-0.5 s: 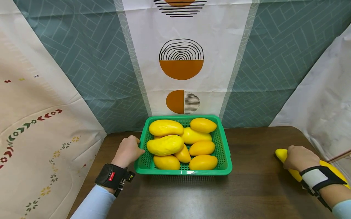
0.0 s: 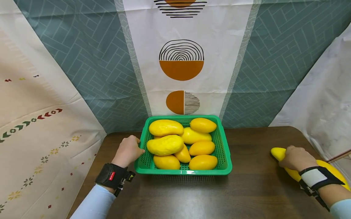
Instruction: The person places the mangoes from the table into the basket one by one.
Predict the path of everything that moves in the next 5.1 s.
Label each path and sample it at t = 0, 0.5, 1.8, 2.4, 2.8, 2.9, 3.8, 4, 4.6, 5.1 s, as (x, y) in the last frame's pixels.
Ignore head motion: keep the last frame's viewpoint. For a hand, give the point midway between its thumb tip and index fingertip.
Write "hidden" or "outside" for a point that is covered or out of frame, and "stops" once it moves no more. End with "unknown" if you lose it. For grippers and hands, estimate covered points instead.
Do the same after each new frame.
long bright yellow mango: (288, 163) (279, 164) (206, 126) (199, 134) (198, 138) (197, 139) (198, 140) (197, 140) (200, 142) (200, 142)
right hand: (286, 161) (275, 159) (201, 126) (194, 135) (191, 137) (191, 138) (191, 138) (192, 136) (210, 130) (239, 134)

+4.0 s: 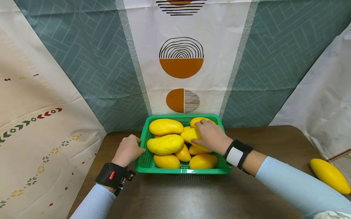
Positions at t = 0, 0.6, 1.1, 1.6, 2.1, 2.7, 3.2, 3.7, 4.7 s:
smooth golden yellow mango: (330, 176) (330, 176) (330, 176) (330, 176) (330, 176) (330, 177) (330, 173) (314, 167) (240, 137)
right hand: (193, 133) (210, 128) (239, 131) (273, 146) (303, 160) (312, 170) (318, 168) (303, 160) (226, 128)

